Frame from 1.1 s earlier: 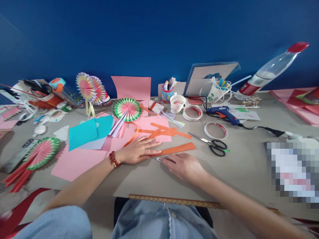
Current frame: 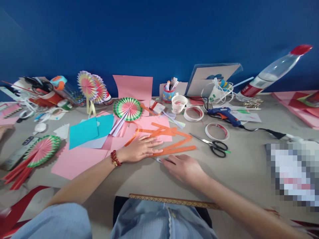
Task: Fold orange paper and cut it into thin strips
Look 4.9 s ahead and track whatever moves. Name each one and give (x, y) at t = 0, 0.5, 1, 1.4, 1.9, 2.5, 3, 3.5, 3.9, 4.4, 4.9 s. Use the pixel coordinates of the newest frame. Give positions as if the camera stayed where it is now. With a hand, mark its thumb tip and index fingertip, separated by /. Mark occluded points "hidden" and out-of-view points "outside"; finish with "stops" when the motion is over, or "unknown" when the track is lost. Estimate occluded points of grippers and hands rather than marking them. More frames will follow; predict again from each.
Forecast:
small craft knife: (159, 159) (158, 160) (158, 161) (157, 172) (174, 172) (174, 174) (175, 172) (175, 172) (175, 173) (187, 163) (192, 152)
folded orange paper strip: (170, 151) (171, 152) (171, 152) (171, 152) (171, 151) (171, 150) (169, 149) (168, 149) (166, 152) (162, 158) (158, 158)
thin orange paper strip: (169, 147) (170, 149) (171, 149) (171, 149) (170, 148) (170, 149) (169, 142) (163, 138) hidden hidden hidden
left hand: (153, 155)/(164, 150) (155, 155)/(164, 153) (155, 155)/(164, 153) (154, 154)/(164, 153) (158, 152)/(158, 150) (168, 150)/(169, 148) (164, 140)/(168, 141) (167, 149)/(167, 148) (165, 149)/(162, 152) (155, 151)/(161, 154) (165, 160)/(166, 152)
right hand: (170, 165)/(163, 162) (171, 167)/(163, 161) (171, 167)/(162, 162) (169, 176)/(162, 173) (188, 177)/(178, 172) (188, 178)/(179, 173) (188, 177)/(178, 172) (187, 177)/(178, 172) (188, 177)/(179, 173) (198, 171)/(191, 164) (201, 165)/(196, 155)

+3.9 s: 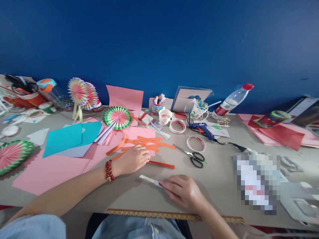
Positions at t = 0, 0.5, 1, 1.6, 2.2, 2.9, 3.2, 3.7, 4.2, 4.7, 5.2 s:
small craft knife: (158, 183) (168, 172) (174, 162) (168, 168) (172, 181) (167, 175) (168, 178) (168, 178) (167, 179) (166, 172) (166, 168)
folded orange paper strip: (151, 162) (146, 168) (142, 168) (148, 169) (149, 169) (144, 163) (144, 163) (144, 164) (143, 163) (136, 161) (135, 159)
left hand: (149, 159)/(147, 162) (140, 160)/(145, 164) (149, 170)/(151, 162) (145, 168)/(145, 169) (144, 168)/(146, 169) (150, 197)/(160, 166) (150, 202)/(161, 167) (149, 203)/(161, 167) (150, 200)/(161, 167) (149, 199)/(156, 164) (154, 196)/(158, 159)
right hand: (169, 188)/(161, 183) (178, 181)/(171, 173) (180, 175)/(176, 165) (180, 177)/(171, 169) (184, 188)/(175, 181) (179, 180)/(171, 176) (180, 183)/(171, 176) (180, 185)/(171, 179) (181, 187)/(171, 180) (178, 177)/(171, 172) (176, 173)/(169, 168)

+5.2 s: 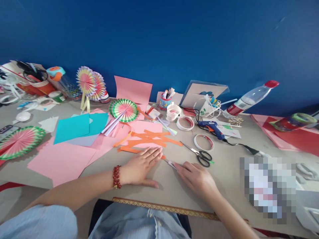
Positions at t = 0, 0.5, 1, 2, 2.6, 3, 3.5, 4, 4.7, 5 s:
small craft knife: (171, 164) (171, 164) (170, 166) (170, 166) (168, 163) (168, 165) (166, 164) (165, 163) (164, 164) (162, 163)
left hand: (159, 189)/(163, 154) (159, 190)/(163, 154) (158, 189)/(163, 152) (153, 186)/(160, 154) (153, 186)/(160, 154) (153, 186)/(160, 154) (152, 186)/(160, 153) (149, 183)/(156, 152) stops
right hand: (181, 170)/(174, 163) (181, 172)/(174, 166) (182, 173)/(175, 167) (181, 171)/(173, 166) (179, 170)/(172, 165) (178, 170)/(171, 165) (176, 170)/(170, 165) (175, 169)/(169, 164) (172, 170)/(166, 165) (169, 167)/(164, 163)

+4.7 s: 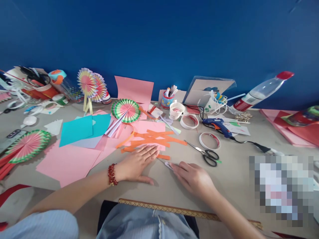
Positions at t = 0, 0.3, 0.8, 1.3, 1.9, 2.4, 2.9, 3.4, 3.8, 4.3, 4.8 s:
small craft knife: (168, 165) (166, 163) (163, 161) (163, 163) (161, 162) (161, 163) (157, 163) (155, 162) (152, 161) (155, 162) (169, 162)
folded orange paper strip: (145, 152) (145, 151) (146, 153) (148, 154) (148, 155) (147, 155) (147, 155) (146, 155) (146, 155) (149, 156) (158, 155)
left hand: (154, 185)/(160, 152) (154, 184)/(160, 151) (149, 185)/(155, 153) (149, 186)/(155, 152) (145, 187)/(150, 153) unknown
right hand: (177, 170)/(171, 165) (174, 168)/(168, 163) (173, 168)/(167, 163) (170, 167)/(165, 163) (170, 166)/(164, 163) (170, 167)/(164, 163) (166, 168)/(159, 164) (165, 168)/(158, 162) (163, 168)/(157, 163) (164, 167)/(158, 163) (180, 167)/(173, 163)

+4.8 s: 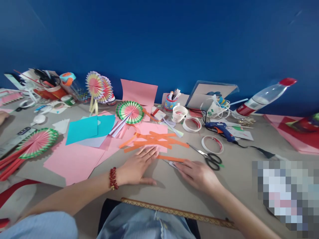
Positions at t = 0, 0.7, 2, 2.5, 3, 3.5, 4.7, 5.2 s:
small craft knife: (172, 164) (168, 164) (161, 163) (160, 162) (157, 162) (158, 163) stops
right hand: (183, 169)/(175, 165) (178, 169)/(170, 164) (169, 169)/(163, 164) (167, 168)/(162, 163) (167, 169)/(161, 163) (167, 169)/(161, 164) (169, 167)/(162, 164) (166, 170)/(159, 165)

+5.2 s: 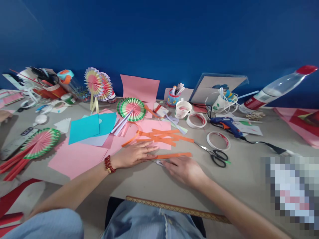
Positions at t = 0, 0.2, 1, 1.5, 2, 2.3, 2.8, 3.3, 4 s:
small craft knife: (160, 163) (160, 164) (157, 163) (158, 165) (156, 164) (155, 164) (154, 165) (161, 178) (194, 146)
folded orange paper strip: (163, 157) (164, 157) (164, 157) (164, 157) (164, 156) (163, 156) (164, 155) (164, 156) (157, 146)
left hand: (148, 160)/(159, 157) (148, 160)/(159, 157) (147, 160)/(159, 158) (147, 161)/(159, 158) (146, 158)/(158, 158) (145, 157)/(158, 158) (146, 158)/(159, 158) (151, 165)/(154, 154) (146, 145)/(145, 148)
right hand: (171, 168)/(163, 163) (170, 168)/(162, 164) (169, 168)/(162, 164) (167, 168)/(161, 166) (166, 168)/(161, 166) (166, 168)/(160, 166) (163, 169)/(158, 166) (175, 182)/(166, 178) (202, 158)/(196, 149)

